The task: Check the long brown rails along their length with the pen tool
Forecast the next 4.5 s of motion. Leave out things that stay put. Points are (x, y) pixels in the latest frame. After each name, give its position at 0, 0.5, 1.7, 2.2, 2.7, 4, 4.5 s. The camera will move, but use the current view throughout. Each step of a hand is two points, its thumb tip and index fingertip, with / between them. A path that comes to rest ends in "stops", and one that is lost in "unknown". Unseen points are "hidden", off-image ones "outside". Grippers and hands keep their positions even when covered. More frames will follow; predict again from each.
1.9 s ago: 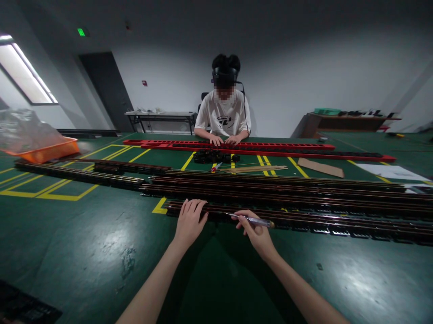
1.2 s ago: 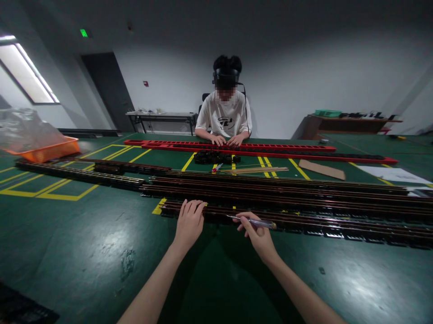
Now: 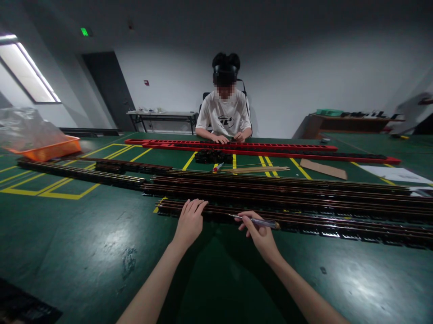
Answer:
long dark brown rail with copper strips: (329, 225) (329, 225) (319, 225) (318, 225) (317, 225) (316, 226) (313, 225)
left hand: (197, 214)/(208, 203) (211, 215)/(207, 203) (201, 212)/(207, 202) (201, 212)/(208, 204) (200, 212)/(207, 206) (200, 214)/(208, 204) (194, 215)/(206, 202)

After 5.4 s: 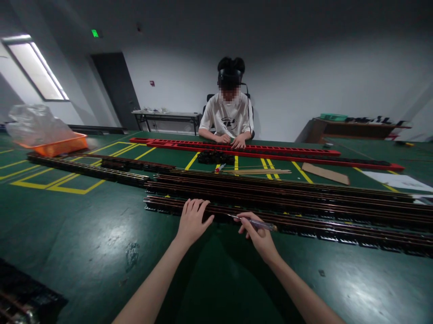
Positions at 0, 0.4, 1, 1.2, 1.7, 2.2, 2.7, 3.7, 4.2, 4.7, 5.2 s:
long dark brown rail with copper strips: (316, 228) (318, 228) (312, 227) (310, 226) (307, 226) (305, 226) (303, 225) (302, 225) stops
left hand: (211, 214)/(209, 203) (209, 213)/(209, 203) (205, 211)/(210, 202) (203, 211)/(209, 202) (202, 211)/(209, 203) (202, 211)/(209, 203) (201, 210)/(207, 202) (198, 211)/(206, 201) (199, 213)/(208, 201) (210, 214)/(208, 203) (209, 211)/(208, 203)

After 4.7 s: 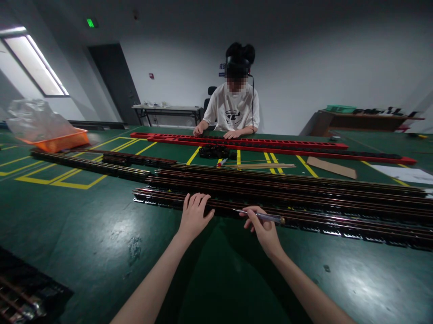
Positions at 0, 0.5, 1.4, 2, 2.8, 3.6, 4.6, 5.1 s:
long dark brown rail with copper strips: (304, 221) (304, 221) (302, 220) (299, 219) (299, 219) (297, 219) stops
left hand: (211, 208)/(210, 198) (211, 206)/(210, 198) (208, 205)/(208, 195) (203, 205)/(208, 195) (203, 205)/(208, 195) (201, 206)/(207, 195) (208, 209)/(210, 196) (213, 208)/(210, 198)

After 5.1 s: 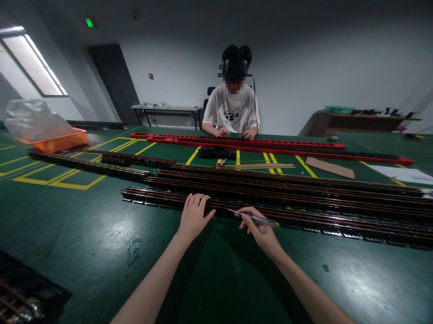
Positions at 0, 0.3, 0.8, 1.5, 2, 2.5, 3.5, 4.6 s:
long dark brown rail with copper strips: (293, 218) (293, 218) (289, 218) (286, 217) stops
left hand: (212, 208)/(209, 198) (211, 207)/(209, 198) (205, 206)/(210, 194) (200, 206)/(209, 196) (200, 206)/(208, 196) (200, 206)/(208, 196) (202, 208)/(212, 198) (213, 208)/(211, 199)

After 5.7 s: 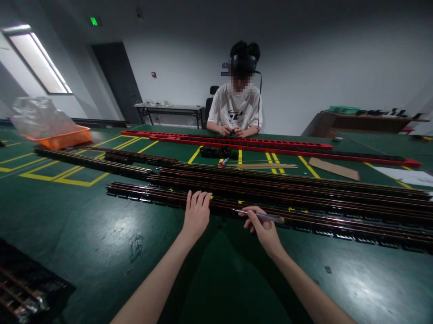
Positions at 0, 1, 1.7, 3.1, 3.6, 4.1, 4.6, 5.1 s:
long dark brown rail with copper strips: (280, 216) (278, 216) (276, 215) (274, 214) (269, 213) (268, 213) stops

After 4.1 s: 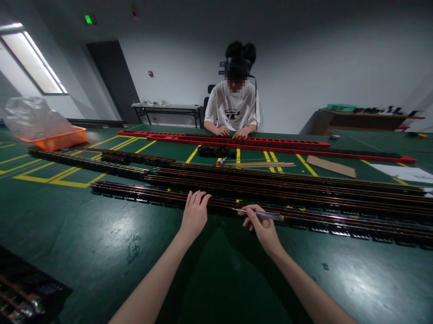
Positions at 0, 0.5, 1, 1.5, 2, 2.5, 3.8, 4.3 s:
long dark brown rail with copper strips: (266, 212) (264, 211) (263, 211) (263, 211) (263, 211) (259, 211) (255, 210) (253, 210)
left hand: (202, 205)/(210, 196) (198, 205)/(209, 195) (198, 205)/(209, 195) (213, 207)/(212, 195) (212, 205)/(212, 197) (206, 204)/(211, 195) (197, 205)/(207, 194) (196, 205)/(207, 194)

